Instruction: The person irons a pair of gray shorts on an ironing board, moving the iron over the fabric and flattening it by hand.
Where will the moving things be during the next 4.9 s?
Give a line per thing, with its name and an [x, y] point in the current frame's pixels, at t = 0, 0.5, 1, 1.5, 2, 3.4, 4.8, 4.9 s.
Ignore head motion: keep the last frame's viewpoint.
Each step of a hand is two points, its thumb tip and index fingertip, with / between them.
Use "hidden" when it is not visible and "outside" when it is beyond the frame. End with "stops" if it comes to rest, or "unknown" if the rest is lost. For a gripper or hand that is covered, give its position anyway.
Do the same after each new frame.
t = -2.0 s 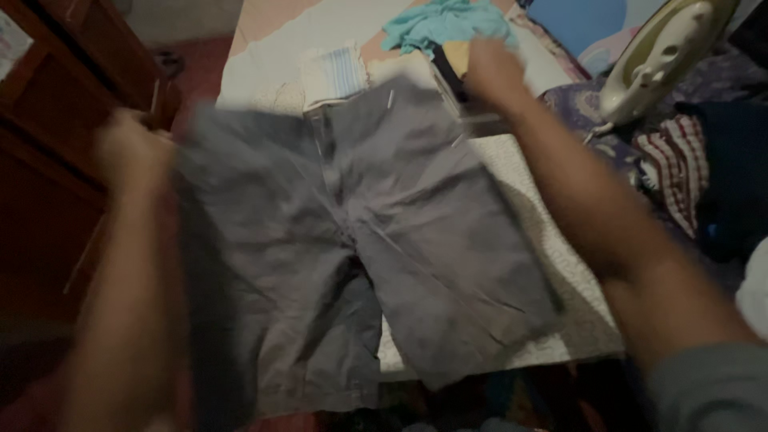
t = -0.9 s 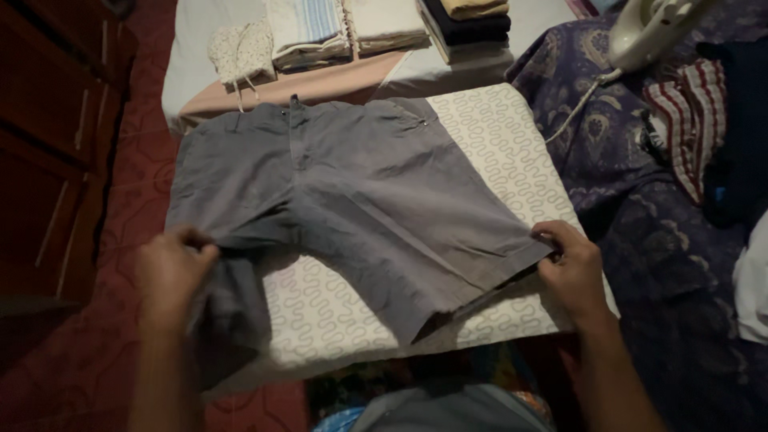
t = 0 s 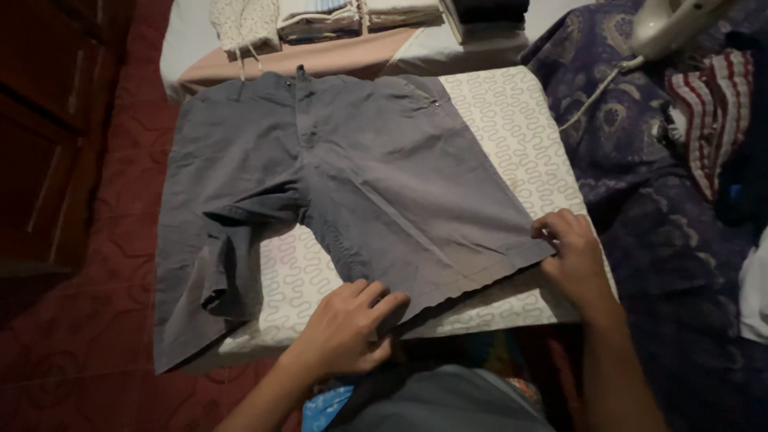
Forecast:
left hand: [387, 343]/[403, 295] [383, 309]/[395, 299] [379, 317]/[384, 306] [302, 197]/[312, 208] [317, 198]/[255, 169] [362, 267]/[348, 231] [394, 266]/[380, 224] [385, 263]/[371, 226]
right hand: [554, 255]/[535, 232] [580, 227]/[558, 205] [546, 266]/[536, 252] [462, 122]/[486, 135] [446, 109]/[468, 110] [487, 217]/[473, 184] [511, 239]/[498, 215] [489, 246]/[479, 230]

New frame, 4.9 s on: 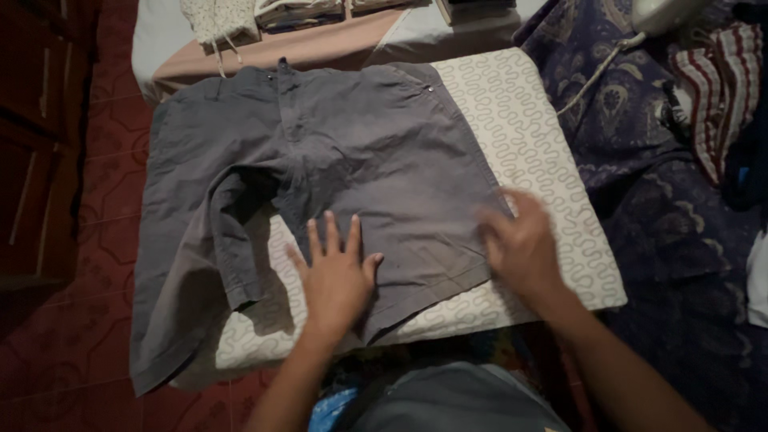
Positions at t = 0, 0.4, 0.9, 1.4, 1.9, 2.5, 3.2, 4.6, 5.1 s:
gray shorts: [310, 174] [312, 174] [310, 175] [308, 176] [313, 173] [310, 175] [304, 184] [284, 189] [284, 189]
white and yellow iron: [667, 13] [667, 13] [667, 13] [667, 13] [667, 13] [667, 13] [667, 13] hidden [390, 284]
left hand: [378, 260]/[362, 221] [411, 320]/[410, 284] [393, 318]/[398, 294] [381, 243]/[353, 212] [347, 224]/[307, 200] [328, 229]/[326, 196] [391, 225]/[377, 189] [354, 341]/[378, 308] [358, 338]/[365, 322]
right hand: [484, 237]/[473, 221] [439, 268]/[417, 244] [408, 241]/[386, 210] [381, 230]/[364, 193] [400, 203]/[397, 160] [364, 298]/[338, 258] [435, 242]/[422, 207] unknown

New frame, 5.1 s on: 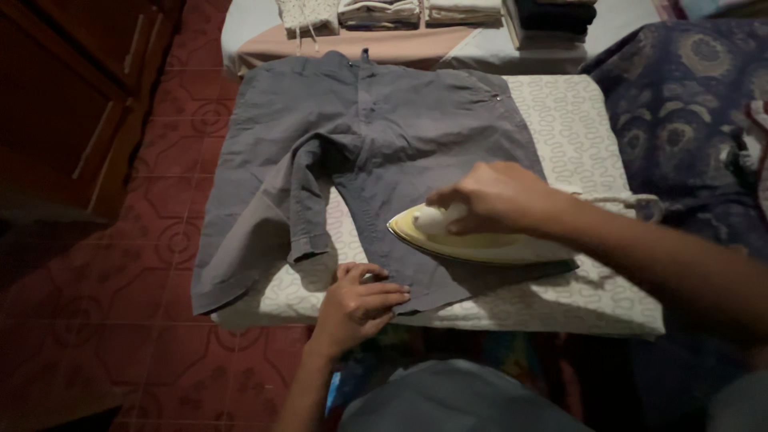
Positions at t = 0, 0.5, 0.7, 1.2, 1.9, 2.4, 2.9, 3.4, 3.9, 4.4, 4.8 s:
white and yellow iron: [480, 238] [440, 191] [444, 197] [409, 189] [464, 263] [457, 264] [457, 254] [465, 233] [438, 172] [497, 174] [524, 168]
left hand: [392, 312]/[403, 297] [390, 316]/[399, 303] [392, 316]/[402, 302] [386, 323]/[397, 308] [342, 167]/[325, 169] [331, 155]/[325, 159] [329, 155]/[315, 146] [333, 156]/[319, 145] [351, 164]/[323, 142] [348, 170]/[315, 144] [374, 196]/[324, 157]
right hand: [452, 234]/[427, 200] [404, 182]/[396, 151] [415, 210]/[395, 182] [375, 187]/[365, 159] [431, 279]/[406, 245] [432, 290]/[409, 258] [432, 274]/[409, 244] [444, 256]/[421, 222] [404, 178]/[395, 145] [475, 195]/[456, 160] [499, 184]/[479, 154]

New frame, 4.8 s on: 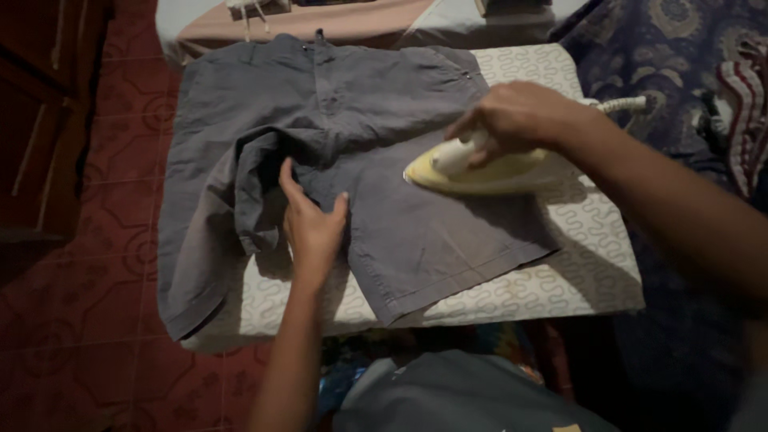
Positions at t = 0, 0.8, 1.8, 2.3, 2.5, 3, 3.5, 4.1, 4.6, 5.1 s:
gray shorts: [338, 150] [350, 153] [350, 153] [359, 151] [357, 149] [354, 145] [352, 149] [354, 155] [335, 159] [335, 159]
white and yellow iron: [494, 161] [558, 248] [534, 214] [534, 246] [520, 236] [493, 243] [486, 243] [486, 243] [479, 236] [440, 195]
left hand: [344, 196]/[285, 160] [376, 260]/[342, 206] [423, 315]/[444, 270] [393, 313]/[408, 301] [385, 320]/[404, 304] [383, 326]/[394, 313] [382, 326]/[387, 317] [383, 331]/[382, 320] [332, 245]/[319, 234] [338, 211]/[310, 182]
right hand: [473, 170]/[450, 140] [525, 263]/[495, 233] [502, 219]/[489, 175] [500, 262]/[476, 222] [492, 255]/[452, 237] [464, 278]/[424, 249] [463, 277]/[422, 255] [462, 282]/[420, 257] [452, 268]/[417, 241] [403, 206]/[387, 173]

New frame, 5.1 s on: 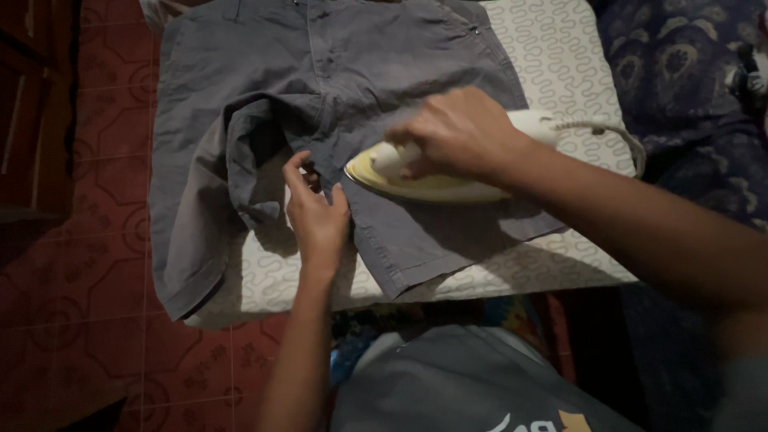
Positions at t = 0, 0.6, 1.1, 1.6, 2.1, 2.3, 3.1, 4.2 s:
white and yellow iron: [446, 166] [425, 140] [422, 138] [455, 126] [483, 116] [483, 126] [415, 138] [421, 219]
left hand: [338, 184]/[307, 153] [333, 192]/[304, 155] [332, 192]/[301, 155] [332, 192]/[301, 156] [332, 192]/[299, 156] [331, 191]/[300, 156] [331, 193]/[298, 157] [362, 227]/[325, 192]
right hand: [407, 178]/[390, 142] [381, 146]/[371, 107] [381, 149]/[363, 111] [412, 135]/[399, 96] [445, 122]/[431, 80] [453, 146]/[425, 114] [374, 153]/[354, 117] [364, 194]/[389, 178]

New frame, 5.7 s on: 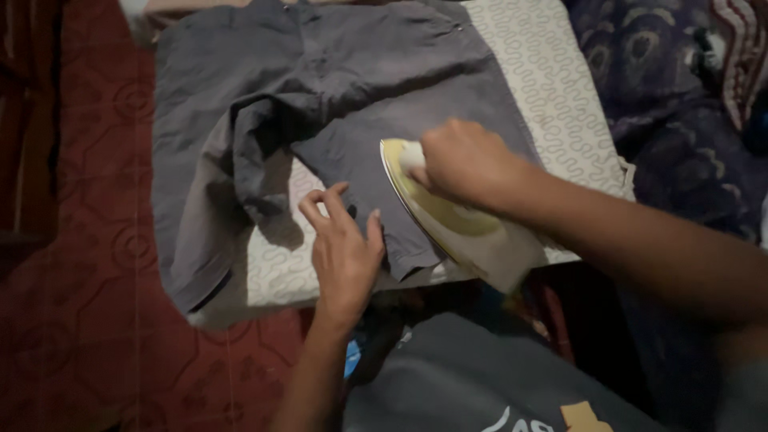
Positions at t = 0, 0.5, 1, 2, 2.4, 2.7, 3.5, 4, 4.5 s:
white and yellow iron: [462, 210] [465, 162] [505, 163] [539, 127] [517, 127] [474, 112] [399, 122] [433, 149] [466, 184]
left hand: [375, 215]/[346, 187] [428, 191]/[407, 153] [431, 193]/[412, 152] [431, 193]/[411, 151] [375, 158]/[348, 125] [370, 160]/[341, 127] [290, 143]/[281, 134] [303, 143]/[282, 126] [305, 148]/[273, 122]
right hand: [411, 174]/[439, 163] [423, 110]/[450, 99] [470, 106]/[499, 100] [502, 104]/[512, 73] [478, 137]/[475, 93] [427, 125]/[452, 94] [339, 134]/[370, 104] [383, 175]/[409, 144] [418, 219]/[437, 183]

